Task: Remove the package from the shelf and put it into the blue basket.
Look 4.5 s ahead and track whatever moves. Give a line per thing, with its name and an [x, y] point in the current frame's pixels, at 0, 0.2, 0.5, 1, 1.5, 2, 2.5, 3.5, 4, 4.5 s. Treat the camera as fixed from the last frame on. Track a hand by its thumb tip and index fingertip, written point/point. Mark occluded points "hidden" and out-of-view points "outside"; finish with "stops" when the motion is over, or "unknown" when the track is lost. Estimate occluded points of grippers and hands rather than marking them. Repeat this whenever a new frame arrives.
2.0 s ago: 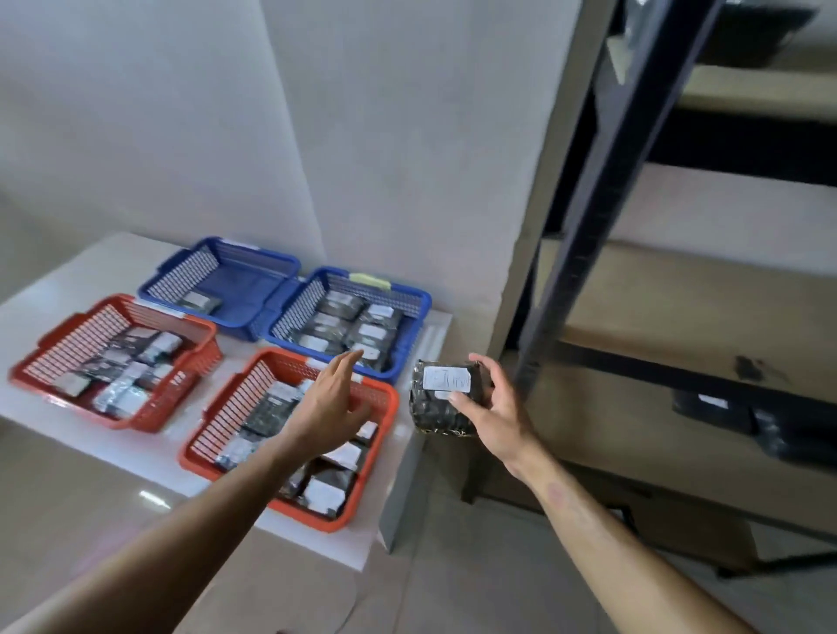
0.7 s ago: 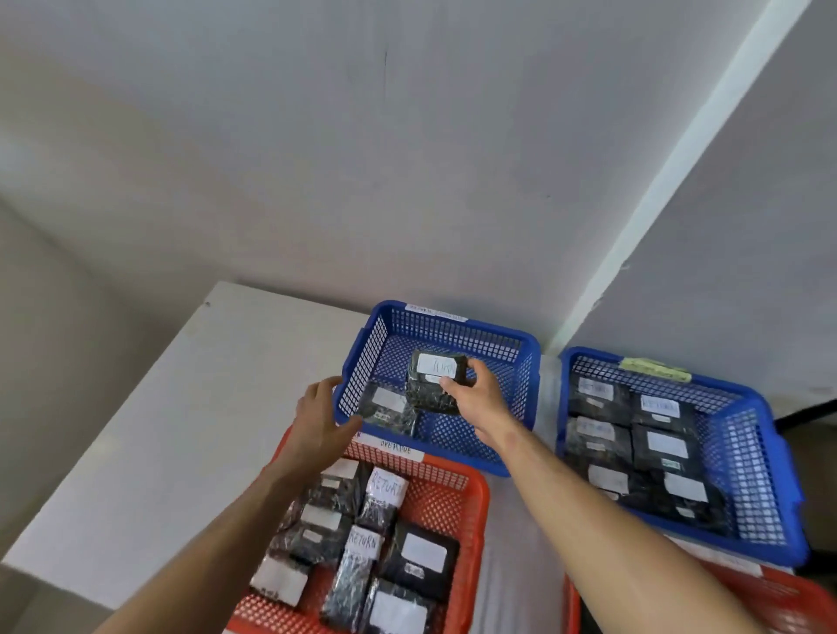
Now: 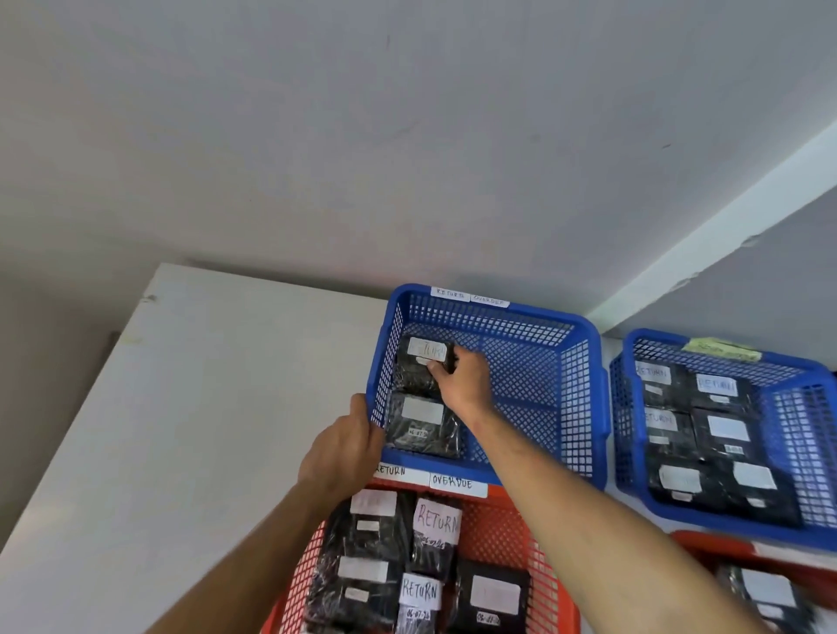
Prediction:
flat black RETURN package: [819, 509] [819, 509] [819, 509] [819, 509] [819, 509] [819, 509] [819, 509] [818, 509] [820, 513] outside
left hand: [380, 420]/[369, 418] [377, 419]/[366, 416] [399, 423]/[359, 374] [613, 528]/[600, 446] outside outside outside [772, 530]/[775, 492] [751, 518]/[760, 487] outside/[833, 512]
right hand: [429, 364]/[438, 356] [430, 359]/[445, 353] [478, 375]/[492, 347] [689, 483]/[695, 431] outside outside outside [826, 519]/[836, 509] [829, 524]/[832, 514] outside

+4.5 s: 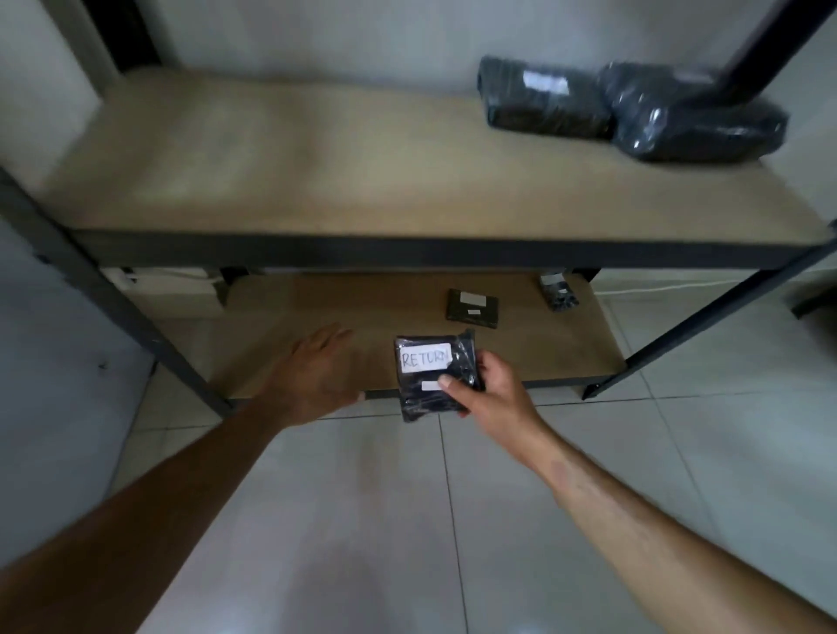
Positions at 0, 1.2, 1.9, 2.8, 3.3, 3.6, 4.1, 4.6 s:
flat black RETURN package: [435, 374] hidden hidden outside outside outside outside outside

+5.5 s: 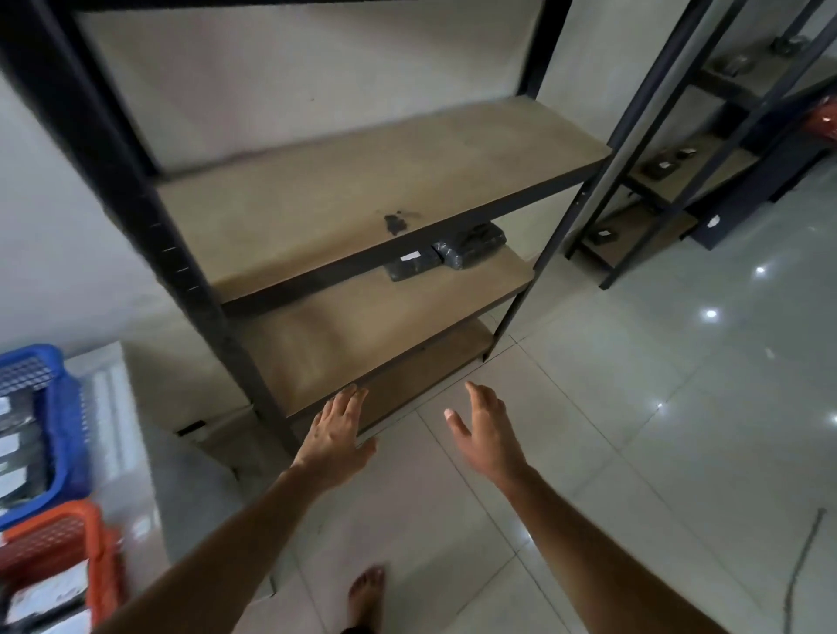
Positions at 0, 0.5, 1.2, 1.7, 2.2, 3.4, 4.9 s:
dark green wrapped package: hidden hidden [424, 349] [414, 348] [411, 348] [431, 324] outside
left hand: [375, 435]/[359, 381] [426, 374]/[400, 340] [407, 357]/[387, 343] [405, 349]/[381, 346] [406, 349]/[382, 345] [368, 365]/[336, 341] outside
right hand: [451, 410]/[472, 382] [488, 356]/[494, 340] [439, 352]/[445, 345] [417, 345]/[426, 337] [410, 354]/[414, 341] [439, 321]/[427, 313] outside

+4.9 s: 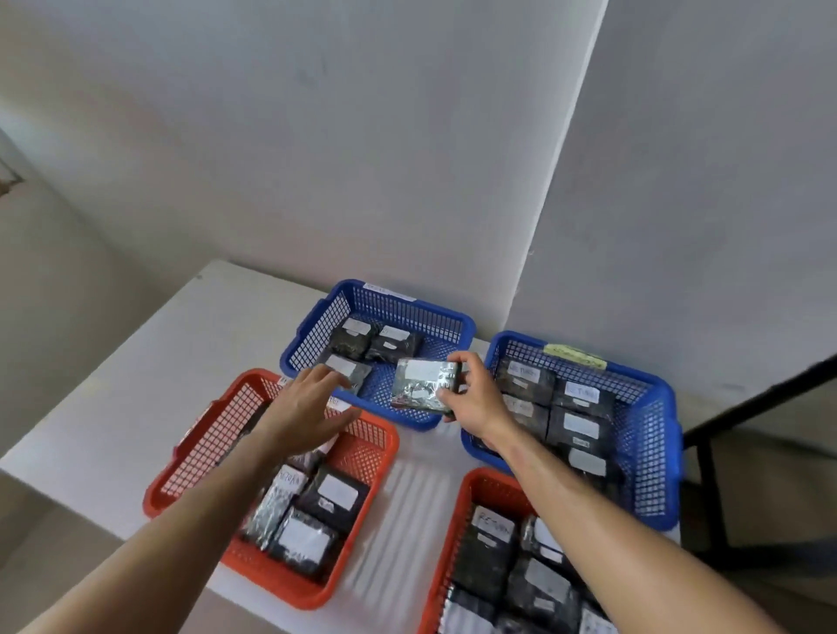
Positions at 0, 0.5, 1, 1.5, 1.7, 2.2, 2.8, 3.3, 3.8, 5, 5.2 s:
dark green wrapped package: [426, 384] [379, 379] [363, 371] [363, 371] [363, 371] [363, 371] [363, 371] [363, 371] [363, 371] hidden hidden
left hand: [361, 411]/[352, 385] [334, 407]/[328, 391] [337, 405]/[326, 386] [337, 403]/[322, 388] [338, 403]/[324, 387] [338, 403]/[320, 388] [337, 405]/[318, 387] [337, 407]/[314, 392] [414, 439]/[420, 388] outside outside
right hand: [440, 394]/[447, 364] [406, 398]/[415, 377] [393, 361]/[423, 350] [392, 358]/[418, 345] [371, 342]/[397, 322] [349, 338]/[364, 321] [377, 342]/[407, 332] [364, 352]/[410, 333] [467, 423]/[501, 399] outside outside

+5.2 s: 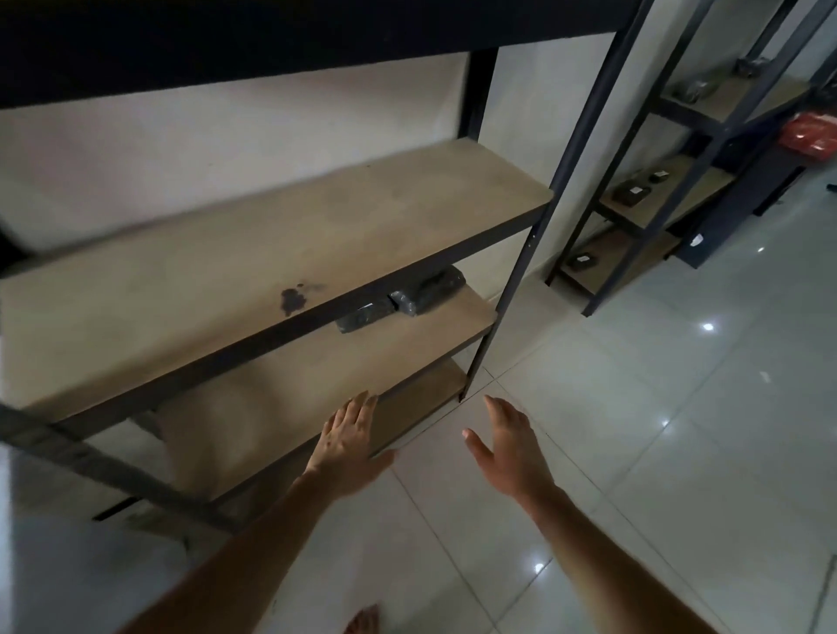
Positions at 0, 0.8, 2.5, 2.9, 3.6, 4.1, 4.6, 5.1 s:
thin shiny black RETURN packet: hidden [451, 359] [419, 361] [431, 375] [457, 357] [463, 326] [231, 359] outside
left hand: [398, 444]/[371, 388] [437, 383]/[408, 364] [415, 370]/[397, 364] [415, 372]/[397, 364] [422, 383]/[405, 368] [424, 377]/[391, 337] [125, 556]/[2, 496] outside
right hand: [467, 429]/[491, 395] [477, 386]/[480, 374] [425, 363]/[426, 355] [437, 380]/[436, 374] [471, 366]/[470, 356] [501, 334]/[491, 314] [294, 384]/[281, 349] outside

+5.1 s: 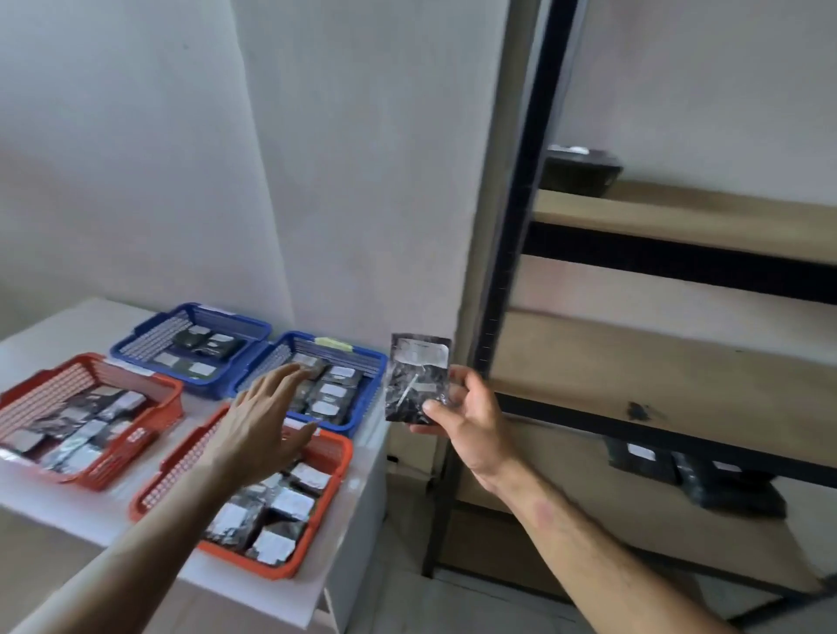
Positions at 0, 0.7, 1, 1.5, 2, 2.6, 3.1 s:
thin shiny black RETURN packet: [417, 379] [259, 331] [235, 321] [235, 348] [228, 349] [240, 351] [232, 346]
left hand: [316, 426]/[310, 372] [171, 372]/[175, 350] [176, 369]/[183, 356] [173, 376]/[170, 383] [173, 378]/[167, 384] [171, 379]/[164, 382] [167, 371]/[167, 379]
right hand: [427, 405]/[437, 375] [264, 333]/[269, 343] [233, 326]/[247, 303] [241, 345]/[246, 338] [221, 358]/[236, 344] [229, 366]/[240, 356] [230, 358]/[234, 345]

